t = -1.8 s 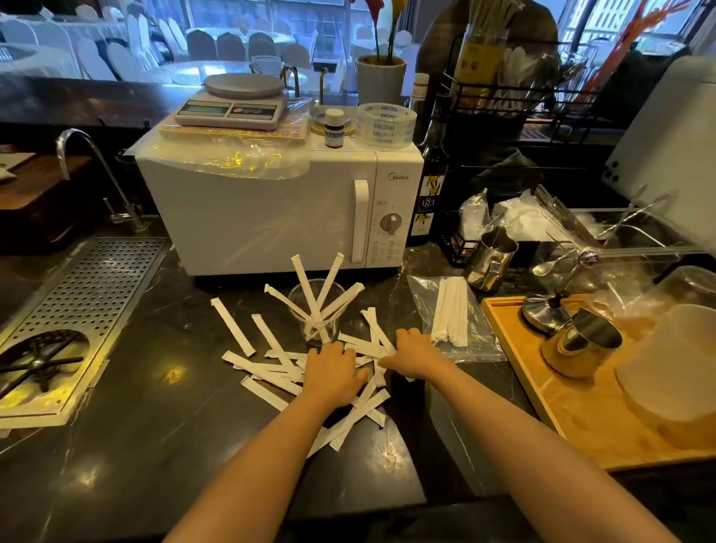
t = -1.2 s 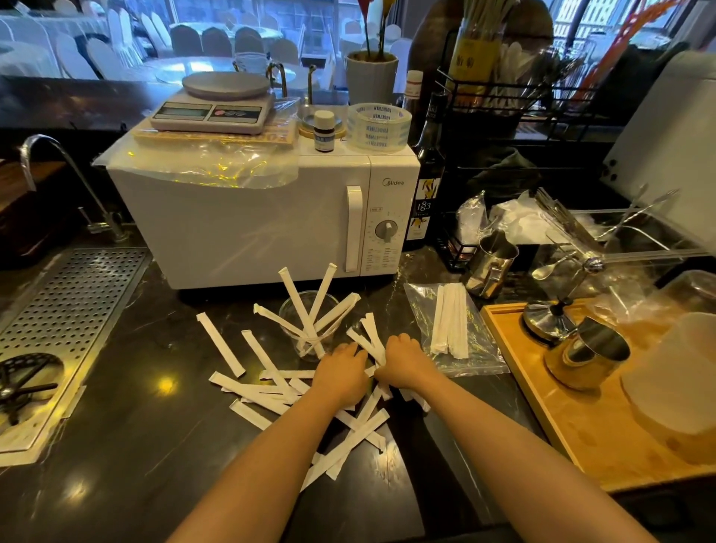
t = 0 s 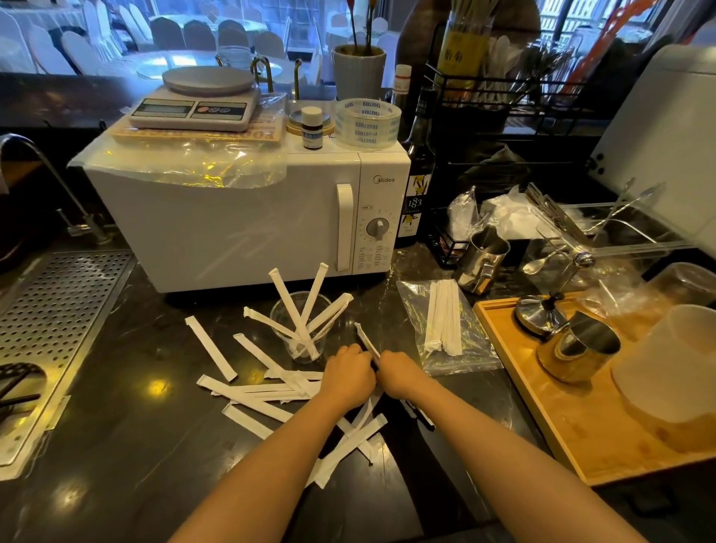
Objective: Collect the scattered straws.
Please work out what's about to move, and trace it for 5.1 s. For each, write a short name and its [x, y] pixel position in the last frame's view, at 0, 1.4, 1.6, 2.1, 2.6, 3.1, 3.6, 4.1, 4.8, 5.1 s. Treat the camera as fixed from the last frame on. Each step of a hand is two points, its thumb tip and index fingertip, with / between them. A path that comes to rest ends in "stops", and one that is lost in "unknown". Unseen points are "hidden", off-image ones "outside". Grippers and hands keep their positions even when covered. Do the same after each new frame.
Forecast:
bunch of paper-wrapped straws: [380, 367] [270, 357] [223, 369] [191, 421] [185, 440] [179, 438] [178, 430] [172, 427] [178, 425] [178, 426]
left hand: [367, 363]/[367, 355] [282, 325]/[308, 348] [232, 335]/[254, 356] [206, 379]/[220, 405] [195, 395]/[212, 421] [195, 393]/[208, 420] [190, 388]/[205, 412] stops
right hand: [380, 374]/[384, 368] [288, 383]/[278, 369] [278, 430]/[271, 372] [333, 500]/[298, 388] [315, 473]/[298, 374] [301, 438]/[293, 363] [292, 420]/[300, 369] [276, 418]/[288, 372] [291, 390]/[291, 371] [294, 385]/[290, 370]

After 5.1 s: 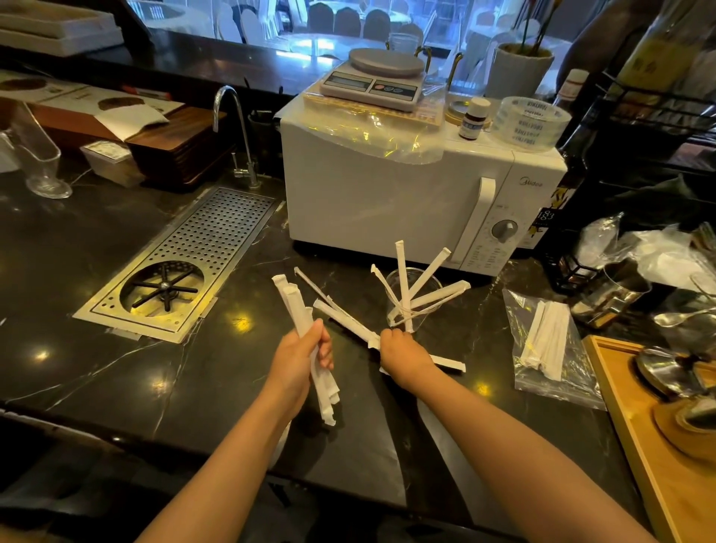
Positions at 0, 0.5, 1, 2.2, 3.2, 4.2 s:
bunch of paper-wrapped straws: [309, 346] [316, 355] [331, 348] [410, 329] [344, 313] [287, 321]
left hand: [322, 320]/[330, 341] [328, 327]/[336, 348] [344, 318]/[351, 340] [438, 326]/[433, 312] [362, 292]/[367, 300] [307, 283]/[304, 302]
right hand: [387, 353]/[385, 339] [392, 357]/[394, 353] [404, 328]/[399, 317] [405, 357]/[400, 313] [402, 353]/[399, 336] [408, 359]/[406, 352]

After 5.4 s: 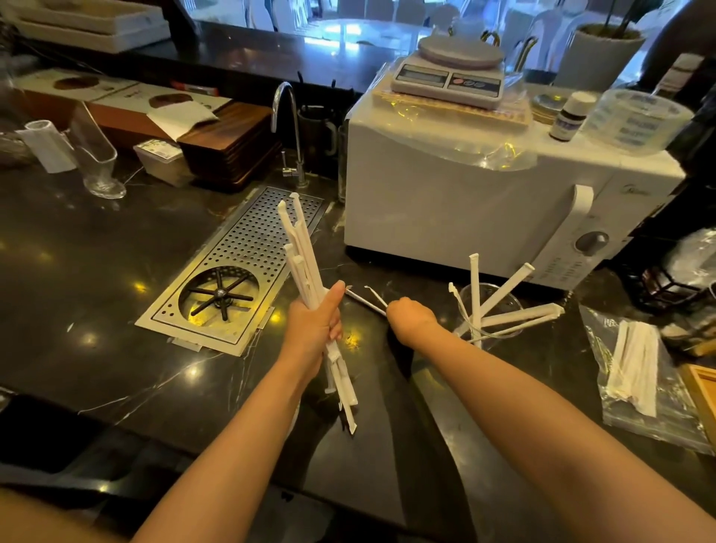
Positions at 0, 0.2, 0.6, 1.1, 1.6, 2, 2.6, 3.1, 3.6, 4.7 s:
bunch of paper-wrapped straws: [318, 308] [324, 310] [368, 310] [440, 317] [484, 323] [493, 323] [480, 360] [495, 365] [490, 377] [530, 280]
left hand: [341, 282]/[334, 299] [344, 281]/[338, 299] [402, 295]/[390, 288] [473, 323]/[471, 315] [502, 317]/[487, 290] [516, 336]/[516, 316] [505, 367]/[508, 334] [519, 369]/[534, 305] [497, 369]/[521, 335] [548, 252]/[553, 230]
right hand: [402, 321]/[397, 312] [386, 312]/[386, 321] [388, 314]/[378, 289] [438, 335]/[429, 334] [450, 381]/[443, 321] [462, 372]/[456, 322] [446, 372]/[439, 341] [470, 363]/[457, 345] [464, 384]/[453, 373] [500, 261]/[500, 241]

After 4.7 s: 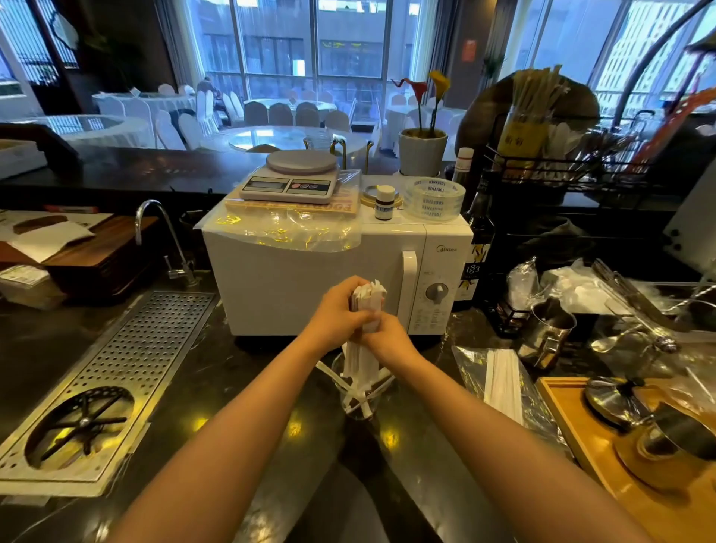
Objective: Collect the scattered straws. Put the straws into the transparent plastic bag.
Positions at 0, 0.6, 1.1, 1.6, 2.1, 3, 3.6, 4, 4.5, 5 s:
bunch of paper-wrapped straws: [364, 341] [359, 373] [366, 367] stops
transparent plastic zip bag: [507, 390] [507, 390] [507, 390] [507, 390] [507, 390] [503, 395] [506, 416] [457, 444] [395, 443] [379, 476]
small pack of paper-wrapped straws: [503, 384] [503, 384] [503, 384] [503, 384] [503, 384] [505, 390] [507, 416] [442, 450] [397, 454] [380, 493]
left hand: [380, 313]/[378, 295] [358, 326]/[370, 308] [364, 331]/[362, 298] [416, 312]/[409, 274] [506, 399]/[485, 348] [508, 439]/[498, 436] [490, 421]/[492, 423] [454, 372]/[457, 372] [382, 382]/[377, 356] [387, 395]/[389, 445]
right hand: [347, 329]/[350, 309] [357, 330]/[353, 318] [357, 348]/[363, 306] [425, 321]/[444, 276] [511, 390]/[535, 347] [534, 438]/[528, 436] [523, 432]/[539, 447] [483, 389]/[503, 411] [397, 409]/[412, 433] [370, 417]/[359, 435]

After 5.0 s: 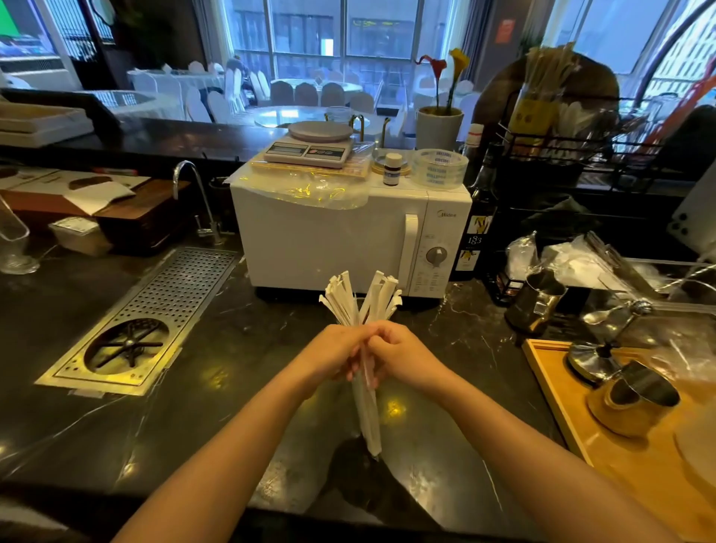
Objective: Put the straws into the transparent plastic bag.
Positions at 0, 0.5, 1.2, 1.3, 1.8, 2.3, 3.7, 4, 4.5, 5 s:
transparent plastic zip bag: [367, 386] [365, 391] [321, 358] [313, 359] [299, 347] [283, 337] [285, 320] [300, 282] [355, 232] [364, 256]
small pack of paper-wrapped straws: [367, 401] [365, 402] [323, 382] [313, 385] [297, 355] [280, 341] [275, 299] [294, 263] [351, 218] [356, 270]
left hand: [377, 319]/[375, 357] [359, 327]/[363, 357] [317, 307]/[326, 334] [313, 310]/[322, 336] [275, 309]/[271, 328] [237, 295]/[244, 316] [229, 252]/[217, 254] [285, 243]/[299, 252] [355, 220]/[351, 189] [360, 247]/[363, 226]
right hand: [362, 337]/[351, 347] [348, 343]/[344, 364] [314, 321]/[313, 342] [313, 321]/[311, 342] [324, 320]/[327, 335] [335, 318]/[337, 341] [284, 281]/[256, 284] [289, 250]/[272, 255] [355, 225]/[343, 203] [365, 255]/[355, 221]

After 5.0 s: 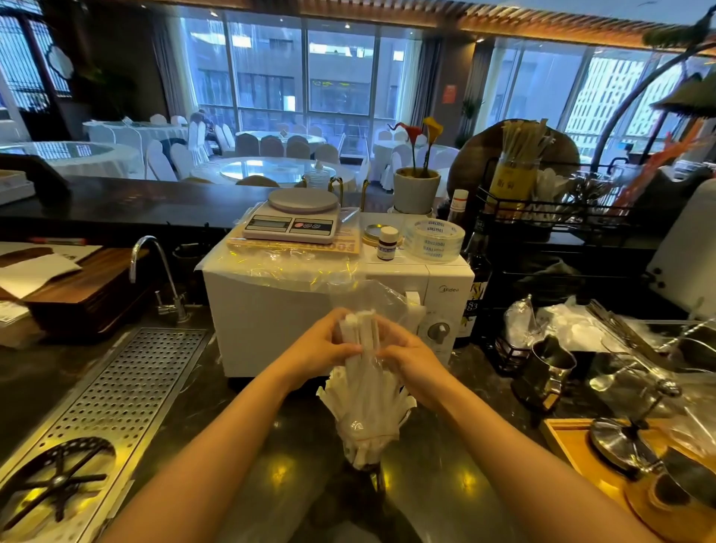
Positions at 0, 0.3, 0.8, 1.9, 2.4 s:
transparent plastic zip bag: [369, 353] [380, 350] [405, 305] [513, 318] [492, 398]
small pack of paper-wrapped straws: [364, 375] [369, 402] [369, 402] hidden hidden
left hand: [364, 344]/[366, 317] [370, 333]/[373, 315] [394, 275]/[392, 275] [478, 288]/[469, 284] [469, 406]/[445, 369]
right hand: [370, 351]/[358, 313] [381, 346]/[370, 308] [420, 293]/[415, 272] [568, 321]/[565, 330] [543, 398]/[540, 406]

